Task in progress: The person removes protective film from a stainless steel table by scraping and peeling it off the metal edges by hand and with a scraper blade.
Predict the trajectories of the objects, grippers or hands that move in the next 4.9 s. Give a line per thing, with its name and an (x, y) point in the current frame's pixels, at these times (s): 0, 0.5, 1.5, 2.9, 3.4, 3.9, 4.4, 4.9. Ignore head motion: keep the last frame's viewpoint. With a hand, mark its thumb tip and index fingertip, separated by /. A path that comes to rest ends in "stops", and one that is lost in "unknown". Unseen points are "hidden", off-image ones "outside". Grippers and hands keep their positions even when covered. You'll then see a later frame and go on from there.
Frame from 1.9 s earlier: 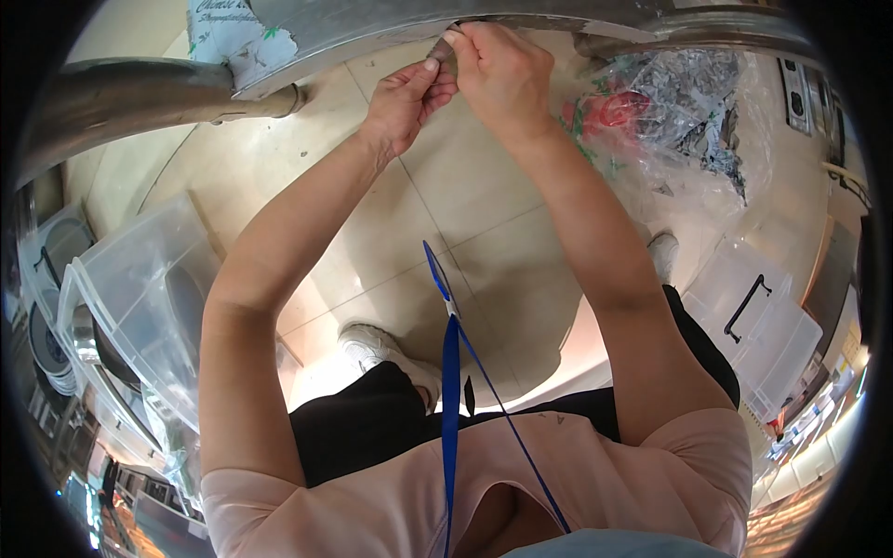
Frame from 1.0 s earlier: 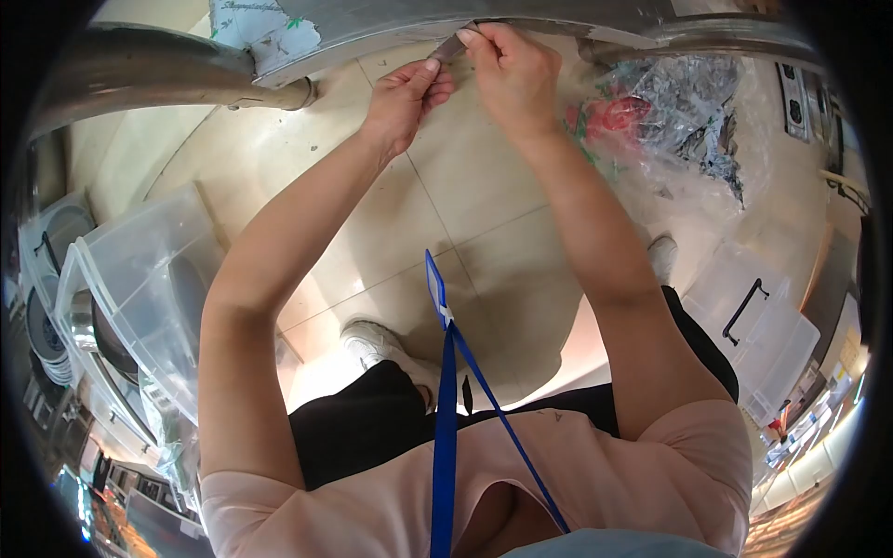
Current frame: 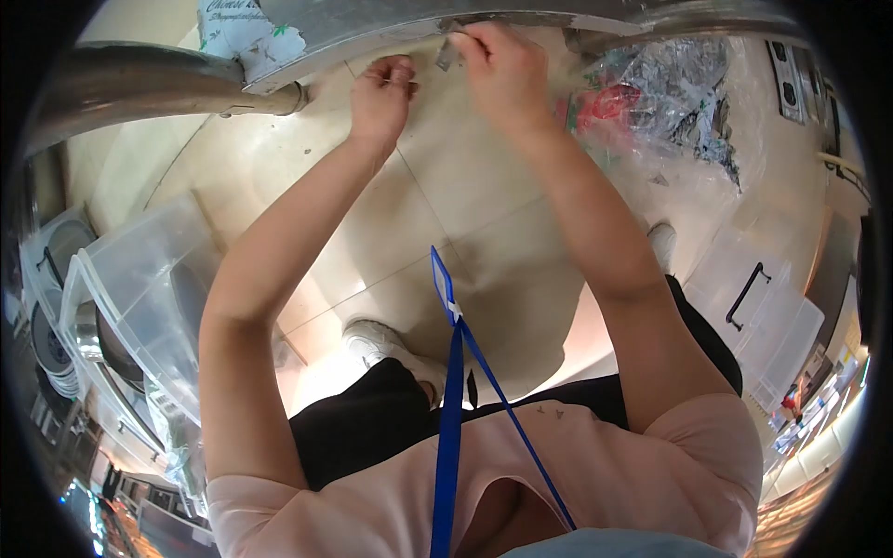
flat metal scraper blade: (448, 52) (457, 79) (465, 78) (477, 21) (453, 27) (448, 26) stops
left hand: (406, 59)/(413, 64) (459, 29)/(434, 44) (443, 28)/(425, 42) (355, 28)/(351, 6) (330, 33)/(321, 18) (330, 31)/(323, 15) (327, 29)/(323, 15) (322, 32)/(323, 14)
right hand: (457, 38)/(467, 36) (460, 78)/(466, 74) (474, 74)/(476, 70) (476, 30)/(482, 26) (458, 33)/(468, 36) (457, 36)/(467, 39) (458, 36)/(463, 40) (456, 43)/(458, 42)

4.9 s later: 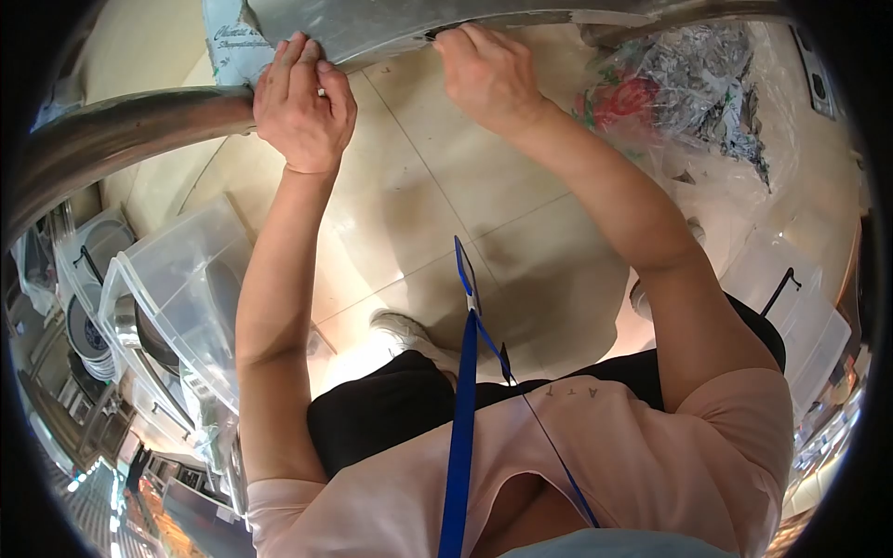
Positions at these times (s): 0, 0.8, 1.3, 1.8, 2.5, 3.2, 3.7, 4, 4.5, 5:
flat metal scraper blade: (435, 33) (434, 51) (423, 49) (424, 35) (418, 46) (405, 44) (419, 44) (401, 49) (430, 145) (469, 182)
right hand: (452, 52)/(452, 52) (443, 43)/(452, 44) (434, 43)/(441, 43) (434, 46)/(436, 44) (429, 46)/(440, 46) (425, 50)/(432, 52) (427, 48)/(437, 46) (417, 51)/(425, 51) (434, 122)/(445, 119) (387, 68)/(405, 47)

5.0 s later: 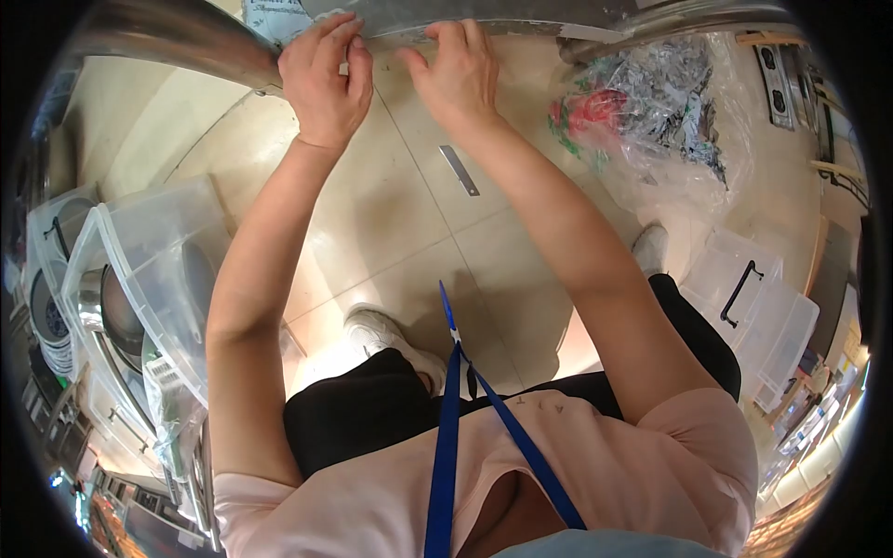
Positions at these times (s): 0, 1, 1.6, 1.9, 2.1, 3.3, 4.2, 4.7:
left hand: (355, 35)/(358, 21) (408, 40)/(410, 49) (412, 34)/(421, 50) (422, 33)/(425, 53) (432, 32)/(433, 50) (435, 30)/(437, 49) (413, 47)/(419, 57) (410, 50)/(419, 59)
right hand: (411, 50)/(431, 34) (437, 43)/(436, 58) (444, 32)/(431, 43) (433, 45)/(431, 48) (438, 41)/(435, 44) (693, 95)/(702, 90) (445, 40)/(451, 41) (454, 37)/(450, 44)

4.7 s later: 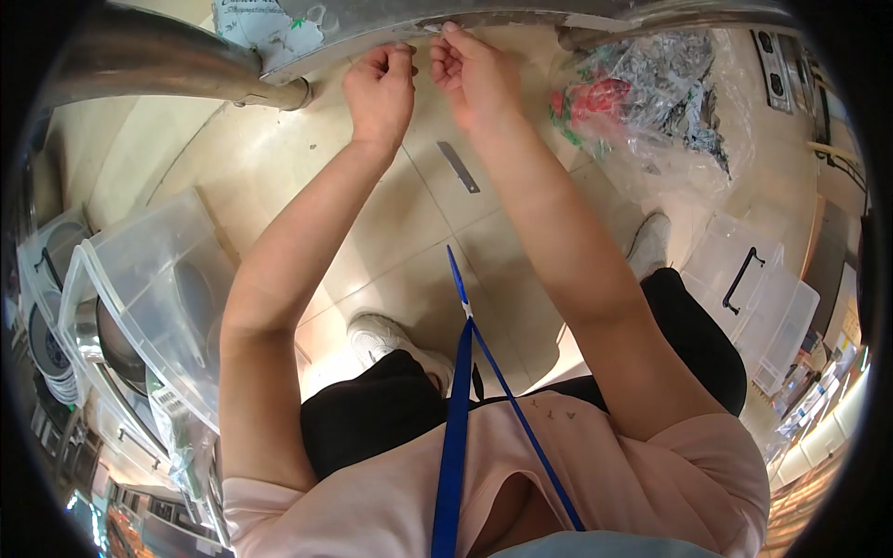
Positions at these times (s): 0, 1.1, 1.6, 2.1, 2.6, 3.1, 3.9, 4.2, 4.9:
left hand: (403, 44)/(412, 54) (447, 47)/(446, 53) (434, 45)/(455, 57) (511, 90)/(559, 102) (459, 93)/(512, 92) (383, 65)/(369, 63) (422, 26)/(425, 35) (422, 26)/(425, 35) (412, 38)/(413, 53)
right hand: (451, 29)/(447, 36) (717, 111)/(711, 99) (736, 93)/(735, 92) (501, 119)/(502, 82) (611, 78)/(593, 56) (417, 28)/(401, 40) (431, 35)/(424, 39) (428, 29)/(419, 31) (421, 30)/(418, 36)

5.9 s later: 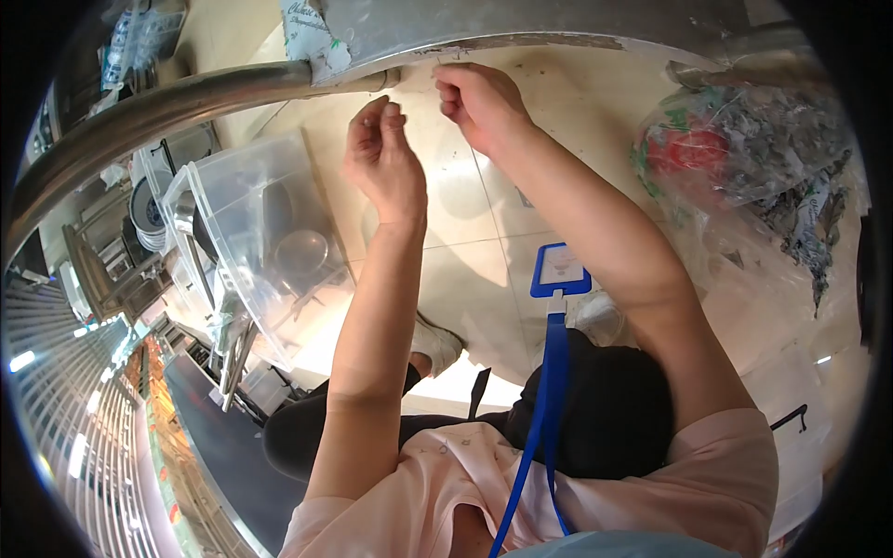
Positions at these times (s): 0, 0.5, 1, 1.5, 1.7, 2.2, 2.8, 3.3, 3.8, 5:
left hand: (394, 105)/(392, 101) (627, 132)/(636, 134) (570, 87)/(575, 79) (432, 52)/(436, 64) (435, 54)/(439, 63) (438, 55)/(439, 62) (409, 88)/(412, 94) (446, 63)/(448, 57) (460, 56)/(467, 56) (831, 226)/(834, 251)
right hand: (434, 69)/(437, 74) (646, 149)/(646, 128) (808, 213)/(813, 209) (679, 126)/(689, 108) (503, 92)/(499, 87) (462, 52)/(459, 54) (464, 52)/(468, 57) (469, 55)/(469, 53) (661, 96)/(641, 105) (825, 251)/(838, 228)

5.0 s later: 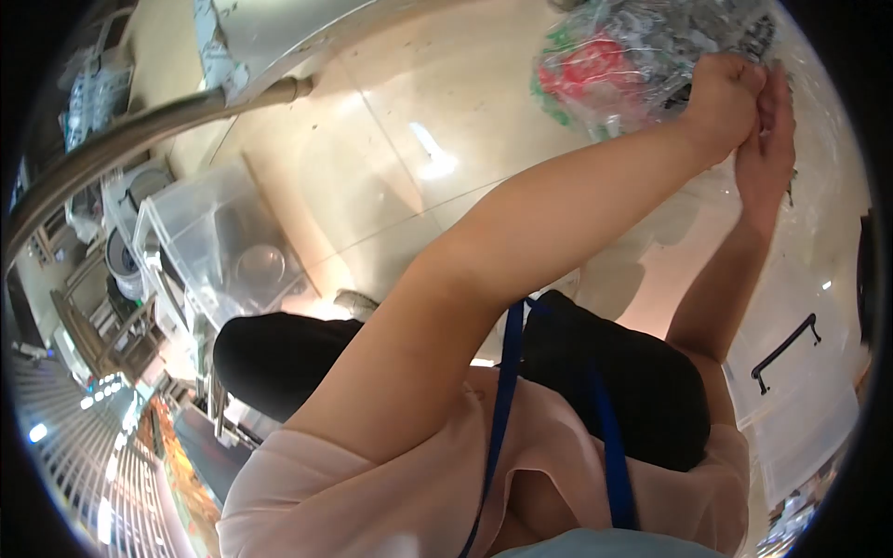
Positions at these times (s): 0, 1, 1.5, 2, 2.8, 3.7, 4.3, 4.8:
flat metal scraper blade: (430, 145) (443, 139) (450, 146) (385, 121) (250, 86) (253, 82) (241, 88) (238, 86)
left hand: (754, 70)/(770, 95) (313, 94)/(332, 101) (327, 137)/(340, 130) (226, 112)/(233, 110) (236, 107)/(247, 105) (242, 100)/(253, 100) (238, 97)/(250, 92) (233, 97)/(244, 93)
right hand: (757, 96)/(761, 65) (453, 160)/(446, 146) (462, 150)/(462, 143) (253, 71)/(252, 72) (252, 79)/(252, 79) (254, 73)/(254, 71) (236, 84)/(236, 74) (237, 81)/(238, 69)

